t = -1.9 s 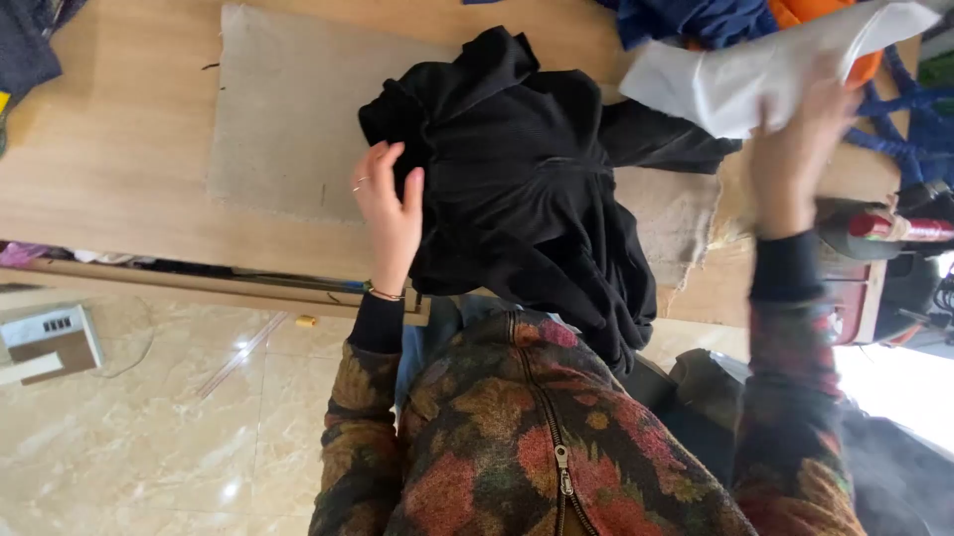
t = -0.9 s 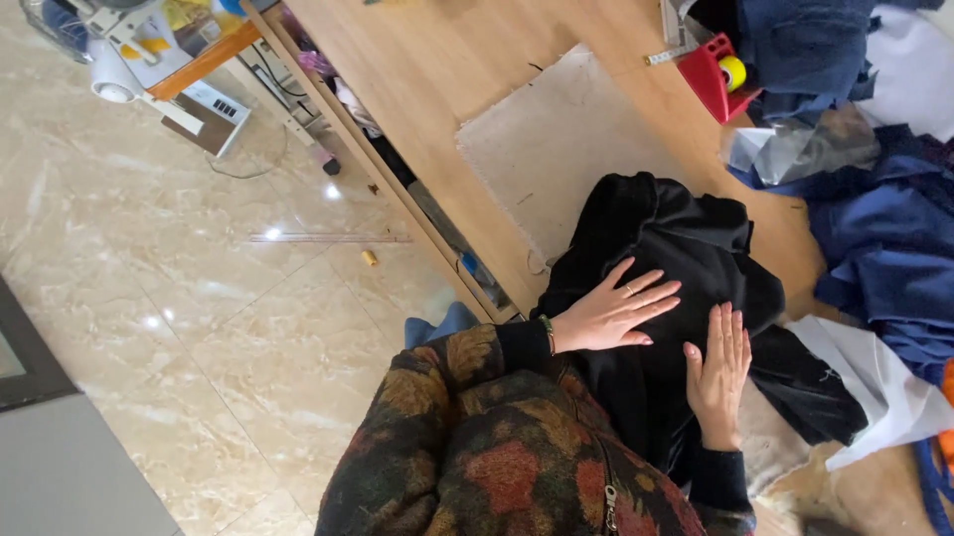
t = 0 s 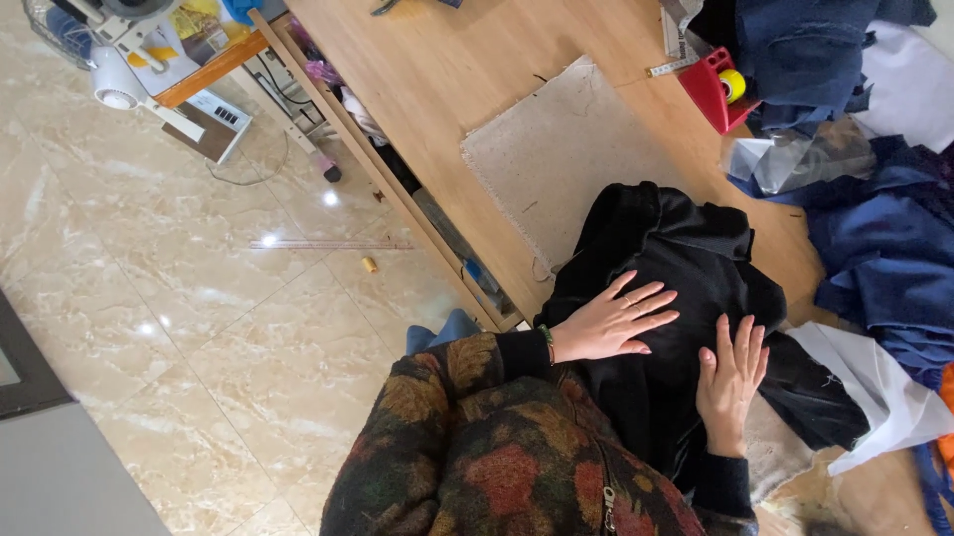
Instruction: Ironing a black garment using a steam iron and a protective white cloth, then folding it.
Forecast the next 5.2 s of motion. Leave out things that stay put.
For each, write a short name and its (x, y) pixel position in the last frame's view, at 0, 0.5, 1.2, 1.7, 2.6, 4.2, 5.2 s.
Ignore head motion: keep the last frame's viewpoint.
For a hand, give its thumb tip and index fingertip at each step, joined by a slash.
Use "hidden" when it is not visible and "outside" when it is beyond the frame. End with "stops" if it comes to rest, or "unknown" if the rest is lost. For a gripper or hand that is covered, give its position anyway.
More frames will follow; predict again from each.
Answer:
black garment: (674, 305) (667, 314) (666, 332) (696, 353) (717, 383) (569, 163) (545, 179)
tan padded pressing cushion: hidden hidden hidden (588, 307) (641, 221) (658, 107) (658, 107)
left hand: (648, 350)/(678, 312) (582, 236)/(581, 226) (624, 285)/(598, 254) (607, 324)/(598, 262) (537, 280)/(557, 238) unknown
right hand: (706, 351)/(726, 318) (769, 385)/(777, 364) (801, 372)/(773, 367) (858, 334)/(869, 328) (900, 389)/(866, 410) (718, 376)/(783, 359) (747, 319)/(744, 315)

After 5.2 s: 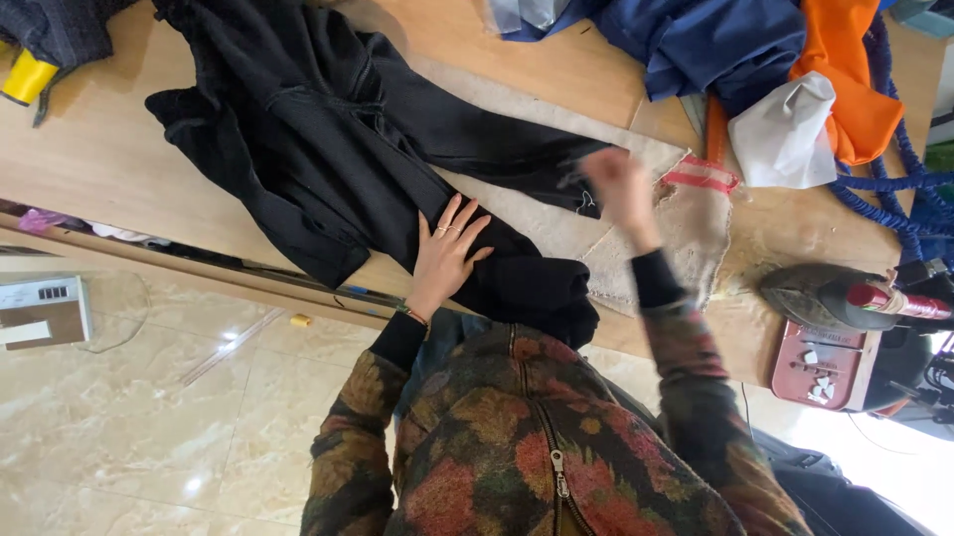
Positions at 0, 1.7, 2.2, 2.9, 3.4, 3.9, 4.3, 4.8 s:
black garment: (350, 156) (381, 159) (384, 160) (383, 141) (386, 140) (386, 141) (379, 140) (406, 150)
left hand: (492, 247)/(488, 219) (496, 242)/(486, 227) (543, 235)/(538, 231) (499, 229)/(480, 193) (452, 188)/(442, 171) (454, 179)/(446, 145) (450, 165)/(437, 135) (292, 150)/(217, 152)

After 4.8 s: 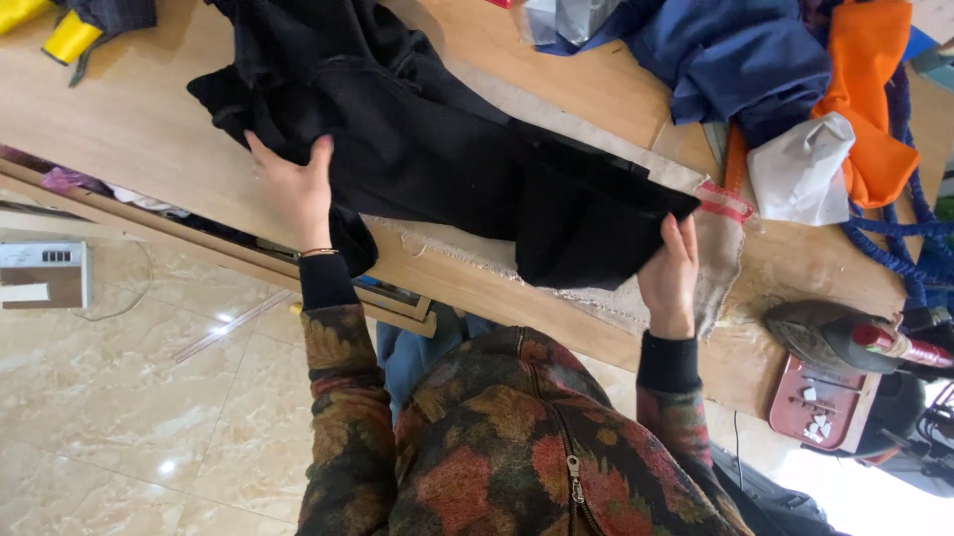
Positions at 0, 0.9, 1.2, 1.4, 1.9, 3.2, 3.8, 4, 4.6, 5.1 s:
black garment: (432, 149) (516, 147) (518, 151) (509, 146) (538, 146) (566, 164) (572, 167) (578, 167) (564, 169) (551, 162)
tan padded pressing cushion: (417, 24) (417, 24) (332, 119) (337, 119) (394, 123) (770, 247) stops
left hand: (324, 136)/(251, 130) (301, 103)/(270, 94) (320, 97)/(290, 123) (323, 101)/(313, 114) (295, 146)/(299, 141) (533, 238)/(512, 235) (551, 219)/(597, 171) (558, 203)/(591, 157) (576, 265)/(565, 266) (625, 239)/(617, 237)
right hand: (665, 219)/(672, 199) (699, 250)/(696, 229) (650, 262)/(644, 252) (628, 256)/(606, 250) (466, 323)/(450, 324) (669, 305)/(624, 278) (675, 320)/(629, 284) (672, 320)/(679, 305) (665, 285)/(681, 276) (650, 313)/(658, 305)

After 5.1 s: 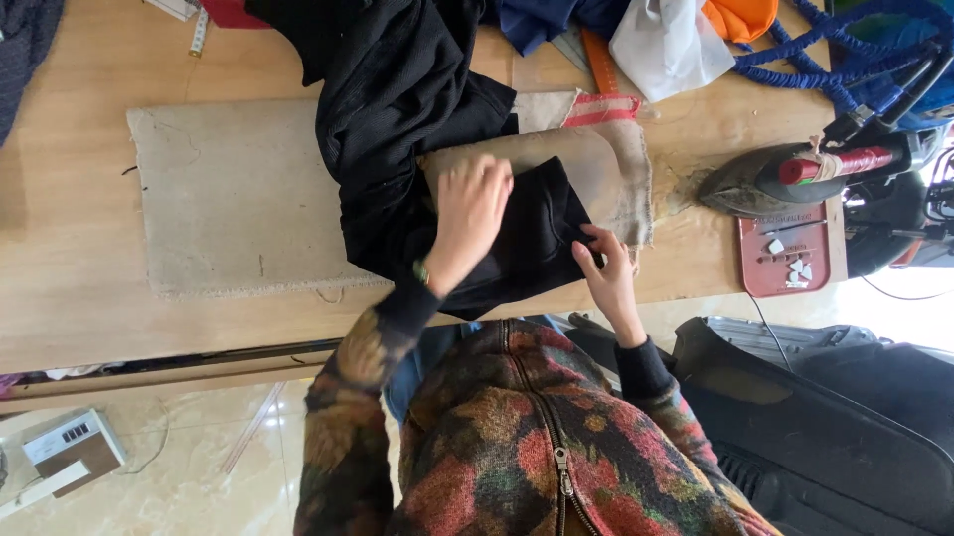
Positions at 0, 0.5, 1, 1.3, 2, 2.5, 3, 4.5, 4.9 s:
black garment: (410, 149) (410, 144) (392, 162) (391, 158) (415, 156) (409, 153) (407, 155) (398, 134) (398, 134)
white pressing cloth: (668, 45) (668, 45) (668, 45) (668, 45) (668, 45) (668, 45) (668, 45) (650, 144) (677, 69)
left hand: (512, 188)/(505, 190) (524, 201)/(518, 203) (536, 183)/(568, 167) (517, 240)/(515, 228) (447, 147)/(452, 98) (427, 231)/(414, 220) (463, 175)/(449, 173) (631, 140)/(646, 75) (557, 26)/(553, 33)
right hand: (577, 243)/(585, 230) (601, 266)/(608, 270) (582, 296)/(585, 287) (595, 311)/(598, 300) (576, 232)/(598, 218) (551, 264)/(551, 236) (519, 280)/(524, 264) (637, 92)/(648, 89) (795, 72)/(816, 85)

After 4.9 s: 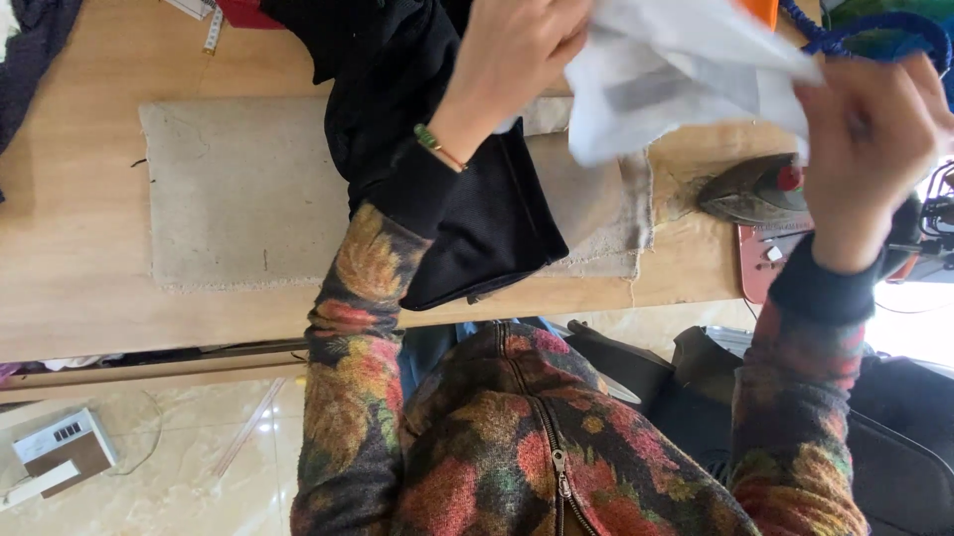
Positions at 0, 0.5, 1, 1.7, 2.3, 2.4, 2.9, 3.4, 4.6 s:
white pressing cloth: (678, 74) (562, 164) (537, 202) (513, 195) stops
steam iron with red handle: (768, 191) (768, 191) (768, 191) (768, 191) (785, 185) (780, 181) (746, 182) (543, 190) (528, 176)
left hand: (564, 29)/(560, 34) (547, 218)/(570, 211) (492, 203)/(461, 186) (588, 228)/(586, 175) (592, 292)/(607, 238) (591, 304)/(604, 250) (566, 311)/(568, 250) (562, 319)/(567, 276) (603, 179)/(580, 103)
right hand: (791, 76)/(811, 89) (571, 266)/(564, 258) (557, 327)/(543, 305) (914, 166)/(905, 176) (851, 168)/(891, 160) (830, 179)/(835, 147) (775, 187)/(795, 147) (562, 161)/(590, 126) (599, 250)/(629, 183)

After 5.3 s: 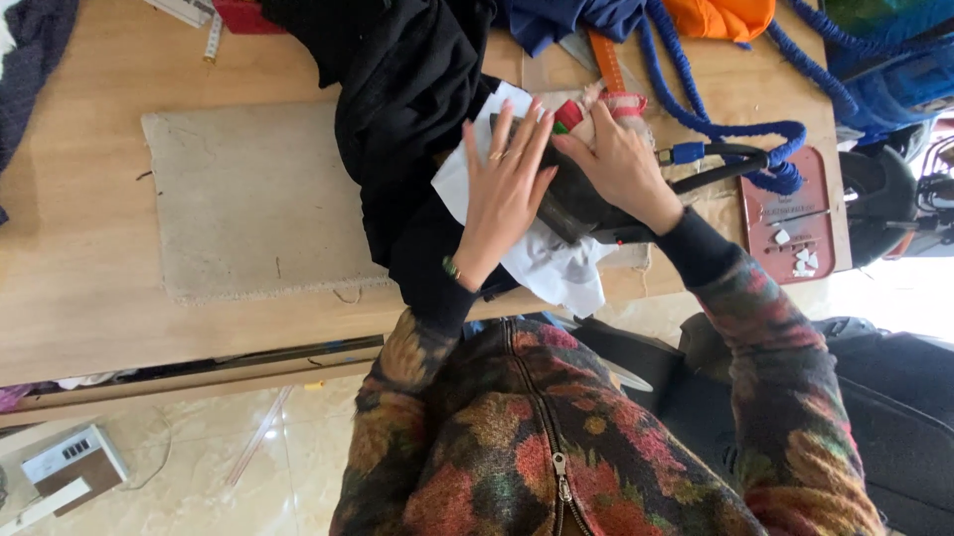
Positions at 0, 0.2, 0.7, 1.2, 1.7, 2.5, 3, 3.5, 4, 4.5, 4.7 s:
steam iron with red handle: (581, 182) (566, 176) (584, 185) (569, 205) (563, 182) (575, 183) (567, 171) (577, 178) (579, 182) (576, 160) (572, 157)
left hand: (556, 167)/(554, 117) (559, 260)/(557, 221) (558, 284)/(574, 247) (556, 273)/(547, 264) (559, 272)/(552, 266) (557, 271)/(551, 267) (550, 267)/(546, 262) (547, 267)/(544, 260) (554, 265)/(551, 260) (562, 269)/(557, 265) (563, 271)/(557, 268)
right hand: (559, 137)/(585, 120) (557, 130)/(588, 114) (578, 138)/(608, 130) (564, 172)/(604, 157) (558, 144)/(599, 130) (572, 148)/(607, 130) (563, 136)/(604, 117) (578, 140)/(613, 126) (584, 147)/(615, 134) (571, 118)/(610, 100) (569, 117)/(604, 98)

